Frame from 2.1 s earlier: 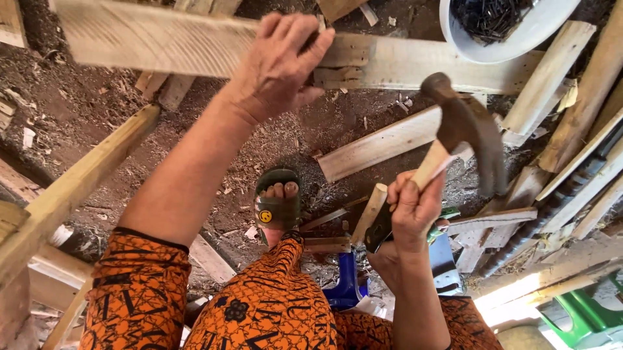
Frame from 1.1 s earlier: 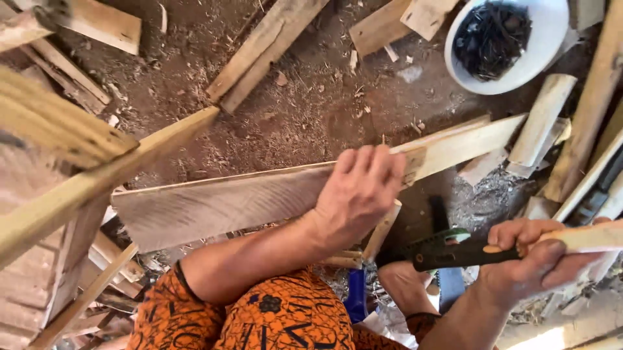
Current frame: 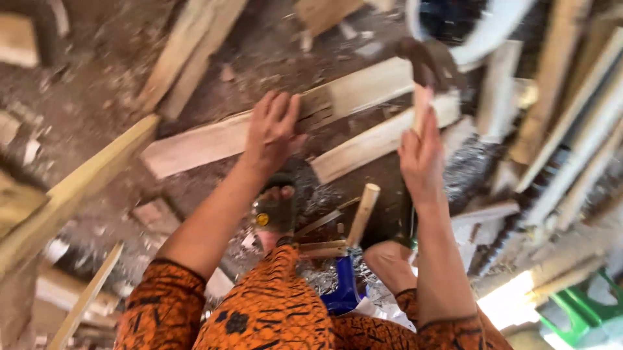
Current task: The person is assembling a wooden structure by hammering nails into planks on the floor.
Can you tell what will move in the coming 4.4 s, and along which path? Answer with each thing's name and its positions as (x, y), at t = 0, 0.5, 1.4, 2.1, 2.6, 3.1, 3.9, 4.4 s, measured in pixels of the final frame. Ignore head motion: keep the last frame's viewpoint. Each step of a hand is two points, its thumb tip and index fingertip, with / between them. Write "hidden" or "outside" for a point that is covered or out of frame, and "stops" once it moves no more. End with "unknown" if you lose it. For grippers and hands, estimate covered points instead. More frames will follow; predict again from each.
claw hammer with wooden handle and black grip: (422, 112) (362, 186) (357, 197) (343, 176) (345, 175) (366, 173) (365, 189) (336, 170)
right hand: (408, 134)/(421, 105) (344, 201)/(360, 180) (337, 212)/(354, 190) (331, 188)/(344, 163) (334, 191)/(346, 166) (352, 189)/(373, 161) (344, 201)/(365, 177) (333, 195)/(345, 163)

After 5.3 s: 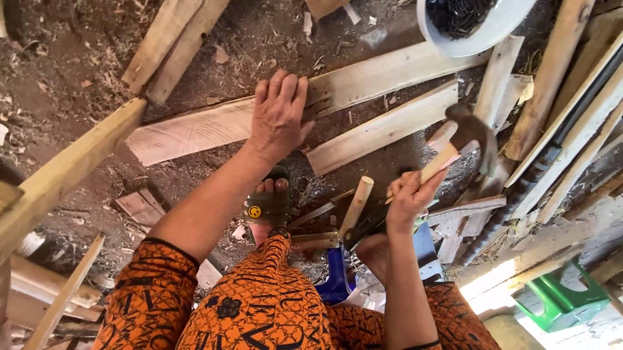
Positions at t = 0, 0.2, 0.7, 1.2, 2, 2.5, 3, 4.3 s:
claw hammer with wooden handle and black grip: (433, 167) (413, 174) (376, 156) stops
long wooden plank with dark cracked patch: (313, 98) (323, 94) stops
small dark nail: hidden hidden hidden hidden (498, 2) outside hidden (344, 144)
left hand: (309, 124)/(304, 79) (313, 125)/(304, 75) (309, 126)/(301, 78) (307, 124)/(301, 76) (306, 124)/(301, 77) (307, 124)/(299, 78) (305, 125)/(299, 80) (341, 156)/(343, 134)
right hand: (418, 170)/(449, 158) (405, 174)/(429, 163) (492, 43)/(487, 32) (466, 18)/(465, 6) (495, 8)/outside (497, 14)/(494, 3) (459, 20)/(467, 2) (357, 137)/(353, 142)

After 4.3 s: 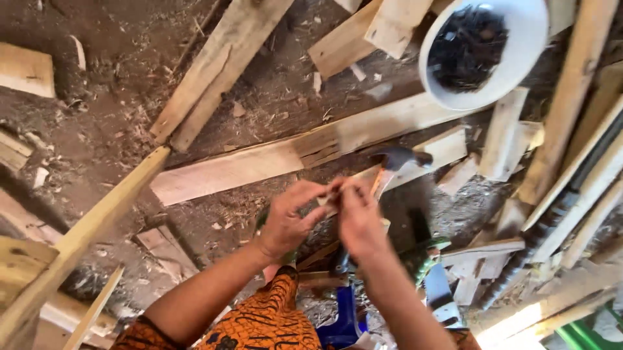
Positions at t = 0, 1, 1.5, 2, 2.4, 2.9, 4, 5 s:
claw hammer with wooden handle and black grip: (375, 190) (375, 190) (375, 190) (375, 190) (361, 203) (387, 223) (332, 224) (341, 236)
long wooden plank with dark cracked patch: (317, 146) (305, 150) (306, 151) stops
small dark nail: (333, 194) hidden hidden hidden (289, 156) (296, 160) hidden hidden
left hand: (330, 206)/(330, 186) (275, 160)/(273, 163) (277, 157)/(275, 160) (276, 156)/(274, 158) (293, 153)/(290, 157) (299, 157)/(295, 159) (303, 175)/(284, 132) (301, 174)/(284, 138)
right hand: (345, 187)/(341, 192) (337, 159)/(324, 121) (332, 163)/(320, 123) (303, 173)/(304, 126) (355, 202)/(378, 184) (380, 220)/(389, 196) (330, 226)/(329, 214) (331, 234)/(329, 222)

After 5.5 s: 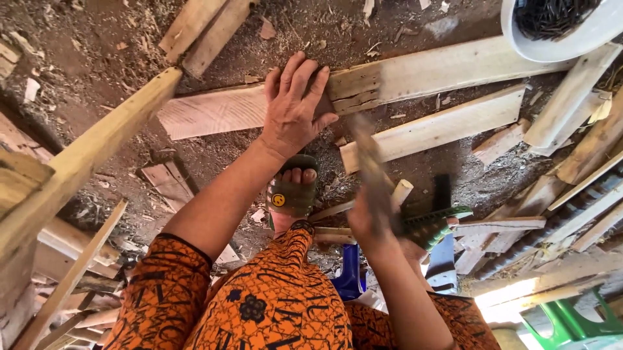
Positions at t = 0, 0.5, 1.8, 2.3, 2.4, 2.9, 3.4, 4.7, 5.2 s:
claw hammer with wooden handle and black grip: (375, 190) (362, 151) (418, 173) (421, 171) (415, 168) (382, 164) (391, 175) (384, 172) (380, 168)
long wooden plank with dark cracked patch: (355, 87) (360, 87) (366, 102) (358, 94) (356, 90) (354, 86) (346, 104) (346, 99) (345, 97)
left hand: (340, 113)/(327, 65) (338, 117)/(329, 67) (345, 140)/(339, 97) (328, 100)/(337, 78) (326, 75)/(331, 52) (313, 107)/(315, 73) (304, 124)/(311, 91) (316, 120)/(311, 86) (318, 127)/(311, 84)
right hand: (362, 185)/(373, 165) (358, 164)/(361, 158) (412, 180)/(439, 151) (412, 176)/(440, 149) (402, 174)/(431, 147) (371, 175)/(380, 147) (380, 181)/(388, 157) (359, 180)/(363, 166) (365, 172)/(367, 151)

